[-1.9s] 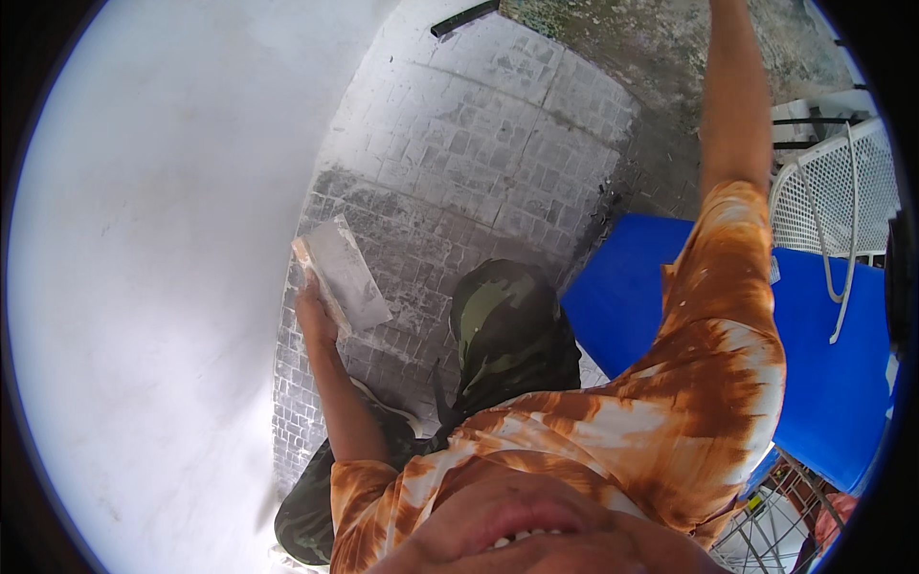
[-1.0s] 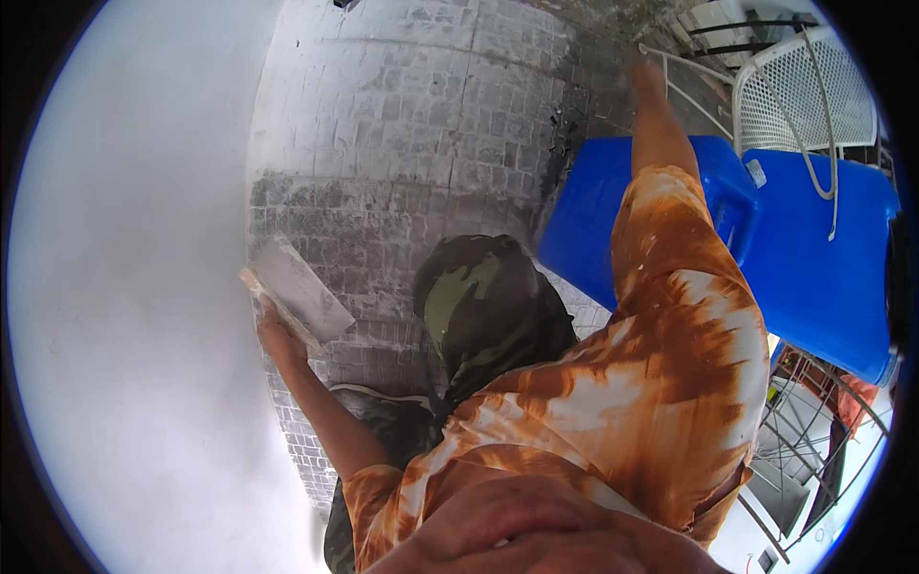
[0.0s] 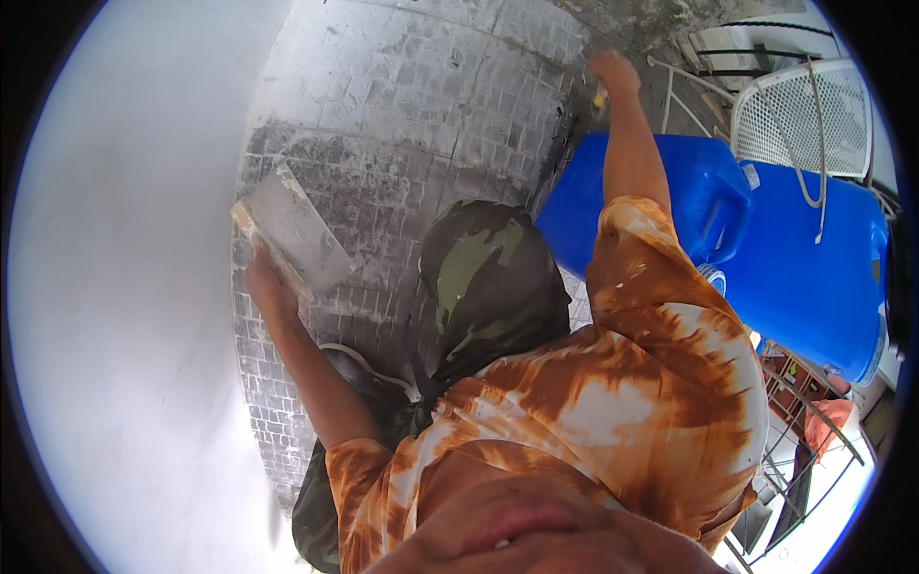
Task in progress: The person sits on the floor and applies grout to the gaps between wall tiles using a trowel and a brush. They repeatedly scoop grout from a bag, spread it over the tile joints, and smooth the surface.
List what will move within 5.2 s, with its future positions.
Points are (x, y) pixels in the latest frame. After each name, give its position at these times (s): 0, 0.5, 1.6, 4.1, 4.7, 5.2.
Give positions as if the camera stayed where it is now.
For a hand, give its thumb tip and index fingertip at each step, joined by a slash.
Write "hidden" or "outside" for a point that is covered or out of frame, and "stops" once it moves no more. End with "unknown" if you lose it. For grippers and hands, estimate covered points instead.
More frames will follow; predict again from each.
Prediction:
wide metal scraper with wooden handle: (293, 234) (288, 166) (278, 183) (306, 181) stops
yellow-handled paintbrush: (599, 99) (557, 90) (550, 116) outside outside outside
left hand: (255, 236)/(269, 231) (263, 166)/(265, 160) (262, 185)/(261, 173) (296, 197)/(293, 195) stops
right hand: (587, 61)/(592, 71) (570, 80)/(566, 87) (565, 121)/(566, 123) outside outside outside

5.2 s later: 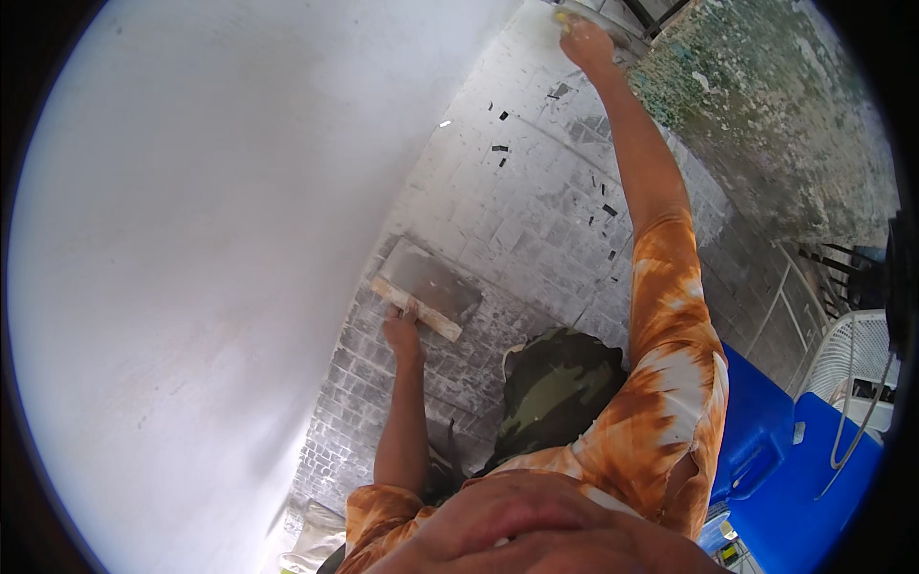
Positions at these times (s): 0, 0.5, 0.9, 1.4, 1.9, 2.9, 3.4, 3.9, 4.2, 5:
wide metal scraper with wooden handle: (427, 288) (423, 283) (430, 265) (442, 242) (444, 245) (444, 245) (443, 243) (443, 243) (441, 242) (435, 234)
yellow-handled paintbrush: (563, 19) (532, 12) (508, 47) (454, 142) (528, 44) (536, 100) (484, 193) (524, 159) (632, 186) (581, 235)
left hand: (412, 301)/(409, 293) (410, 291)/(410, 290) (417, 275)/(418, 272) (433, 252)/(433, 249) (431, 253)/(429, 250) (432, 254)/(431, 254) (431, 253)/(428, 250) (430, 252)/(426, 250) stops
right hand: (567, 27)/(565, 18) (539, 15)/(535, 13) (520, 52)/(511, 40) (473, 154)/(460, 139) (540, 54)/(537, 39) (554, 131)/(552, 114) (506, 223)/(501, 202) (535, 185)/(533, 168) (610, 201)/(622, 185) (564, 274)/(575, 258)

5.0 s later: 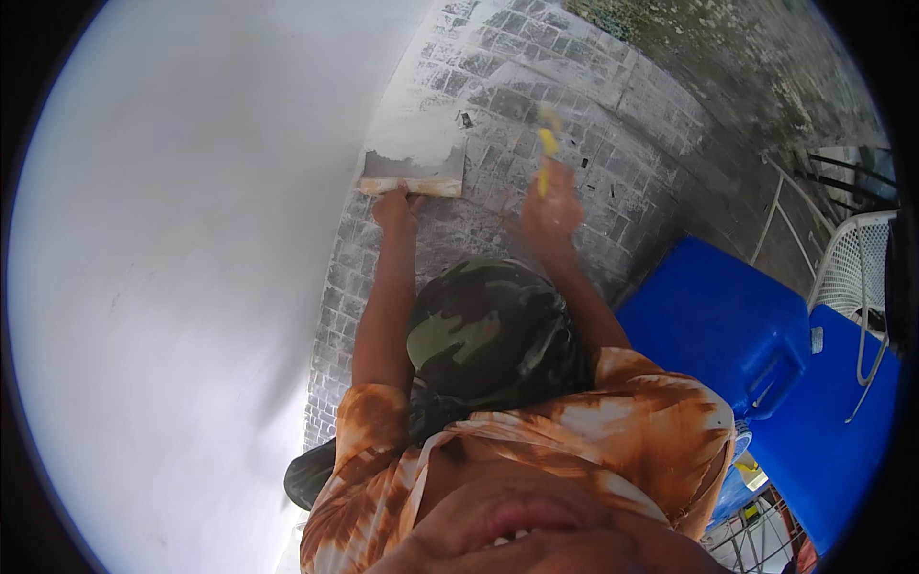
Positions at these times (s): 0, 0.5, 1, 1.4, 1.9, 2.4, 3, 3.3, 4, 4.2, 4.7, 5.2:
wide metal scraper with wooden handle: (412, 168) (406, 166) (403, 169) (408, 173) (414, 170) (368, 265) (307, 479) (322, 537) (341, 543) (333, 534) (327, 536) (291, 505)
yellow-handled paintbrush: (547, 142) (450, 143) (431, 151) (410, 130) (461, 113) (439, 136) (421, 153) (422, 157) (399, 166) (397, 158) (422, 158) (362, 279)
left hand: (403, 182)/(400, 183) (405, 180)/(402, 181) (405, 180)/(401, 179) (404, 184)/(400, 179) (400, 198)/(395, 195) (363, 312)/(350, 302) (320, 503)/(315, 497) (336, 550)/(332, 547) (354, 547)/(352, 550) (346, 538)/(339, 539) (339, 542)/(341, 547) (296, 525)/(290, 526)
right hand: (535, 182)/(545, 166) (446, 179)/(451, 163) (447, 180)/(445, 166) (431, 153)/(426, 139) (488, 124)/(487, 113) (461, 134)/(458, 125) (433, 137)/(429, 129) (411, 143)/(411, 142) (358, 165)/(363, 162) (358, 157)/(364, 156) (432, 140)/(440, 145) (364, 270)/(368, 263)

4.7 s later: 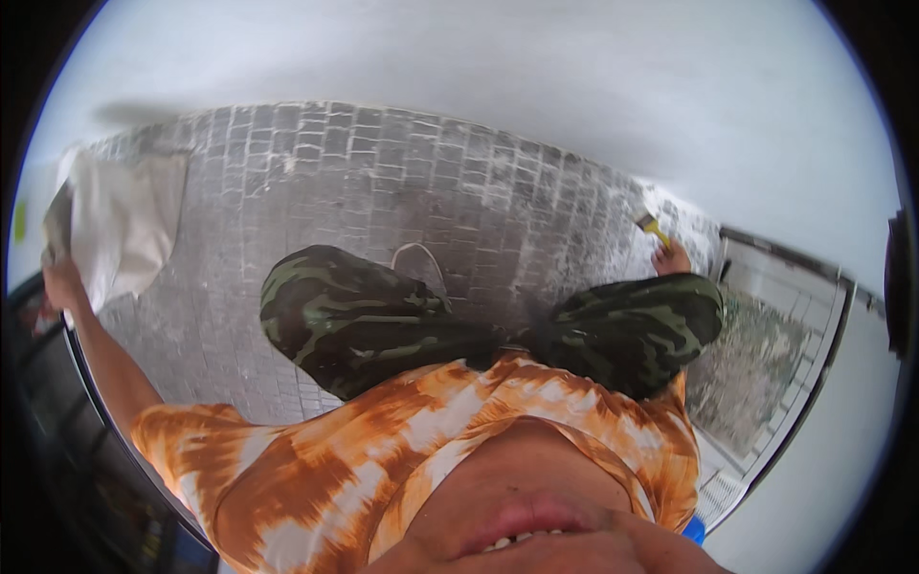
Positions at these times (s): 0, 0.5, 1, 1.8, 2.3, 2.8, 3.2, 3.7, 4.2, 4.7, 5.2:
wide metal scraper with wooden handle: (59, 222) (148, 113) (530, 143) (680, 216) (693, 202) (685, 201) (676, 193) (664, 190) (654, 181) (649, 184) (641, 204)
yellow-handled paintbrush: (653, 228) (605, 202) (646, 200) (684, 257) (699, 274) (702, 282) (705, 284) (705, 284) (703, 282) (703, 262) (715, 227)
left hand: (59, 250)/(53, 259) (108, 141)/(97, 131) (516, 132)/(512, 113) (674, 214)/(681, 202) (682, 199)/(688, 195) (674, 200)/(676, 195) (666, 193)/(669, 183) (654, 190)/(656, 182) (645, 181)/(645, 175) (643, 183)/(640, 176) (639, 211)/(633, 199)
right hand: (672, 238)/(667, 242) (623, 209)/(619, 208) (657, 207)/(655, 205) (688, 265)/(684, 262) (699, 284)/(697, 281) (702, 295)/(699, 292) (705, 296)/(701, 293) (705, 297)/(703, 293) (704, 294)/(701, 289) (703, 270)/(701, 267) (717, 228)/(717, 228)

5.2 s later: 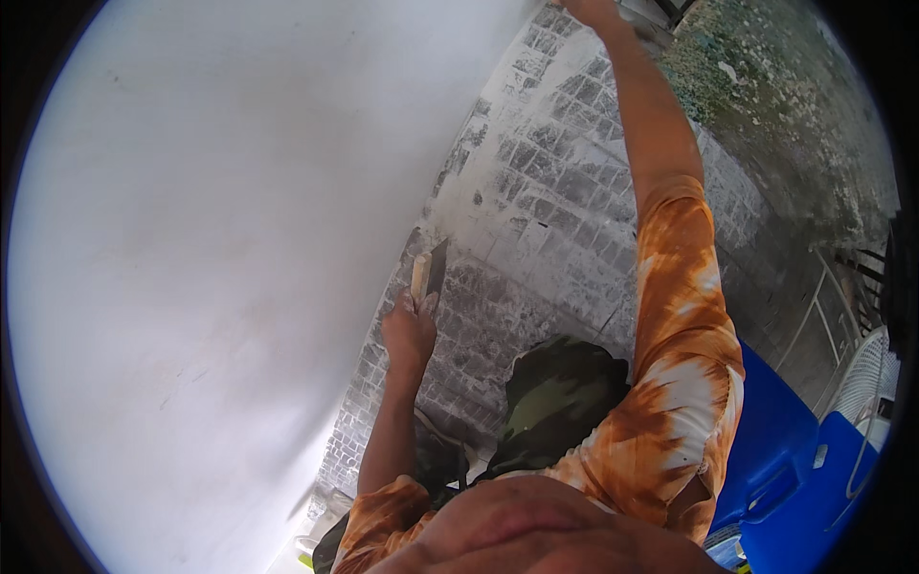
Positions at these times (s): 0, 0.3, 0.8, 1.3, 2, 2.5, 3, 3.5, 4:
wide metal scraper with wooden handle: (428, 273) (424, 297) (430, 297) (430, 299) (434, 301) (430, 306) (424, 309) stops
yellow-handled paintbrush: (556, 3) (555, 6) (554, 12) (555, 9) (507, 79) (609, 33) (602, 3) (608, 4) (614, 5)
left hand: (429, 296)/(416, 293) (426, 314)/(412, 305) (429, 316)/(416, 312) (432, 317)/(418, 313) (435, 314)/(422, 311) (430, 321)/(419, 316) (425, 323)/(417, 319) stops
right hand: (557, 0)/outside outside outside/(566, 5) (560, 13)/(561, 19) (516, 81)/(513, 82) (615, 22)/(620, 25) (603, 7)/(610, 1) outside (607, 11)/(616, 14)

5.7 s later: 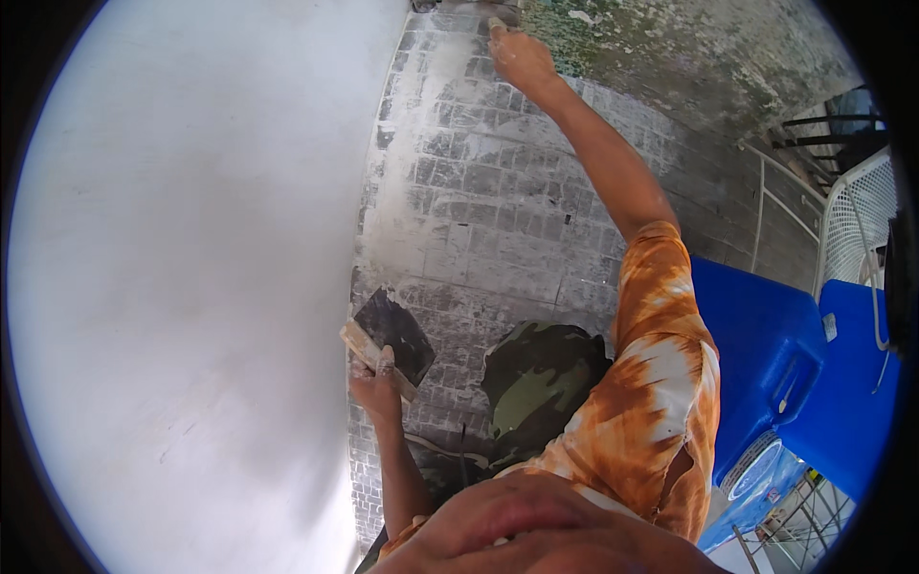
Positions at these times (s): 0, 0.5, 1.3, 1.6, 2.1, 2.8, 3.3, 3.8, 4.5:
wide metal scraper with wooden handle: (389, 340) (388, 338) (388, 331) (380, 332) (378, 352) (365, 396) (348, 352) (347, 335) (344, 316)
yellow-handled paintbrush: (497, 24) (530, 23) (516, 92) (541, 106) (449, 169) (386, 282) (390, 254) (396, 247) (406, 236)
left hand: (388, 349)/(380, 347) (387, 348)/(381, 348) (386, 339)/(378, 336) (380, 337)/(371, 336) (373, 362)/(365, 356) (359, 399)/(349, 398) (355, 371)/(343, 362) (351, 362)/(343, 351) (343, 339)/(336, 332)
right hand: (496, 41)/(500, 37) (514, 37)/(521, 29) (500, 105)/(505, 96) (501, 121)/(502, 111) (457, 172)/(455, 165) (394, 274)/(388, 272) (395, 243)/(394, 244) (414, 235)/(410, 229) (430, 223)/(425, 218)

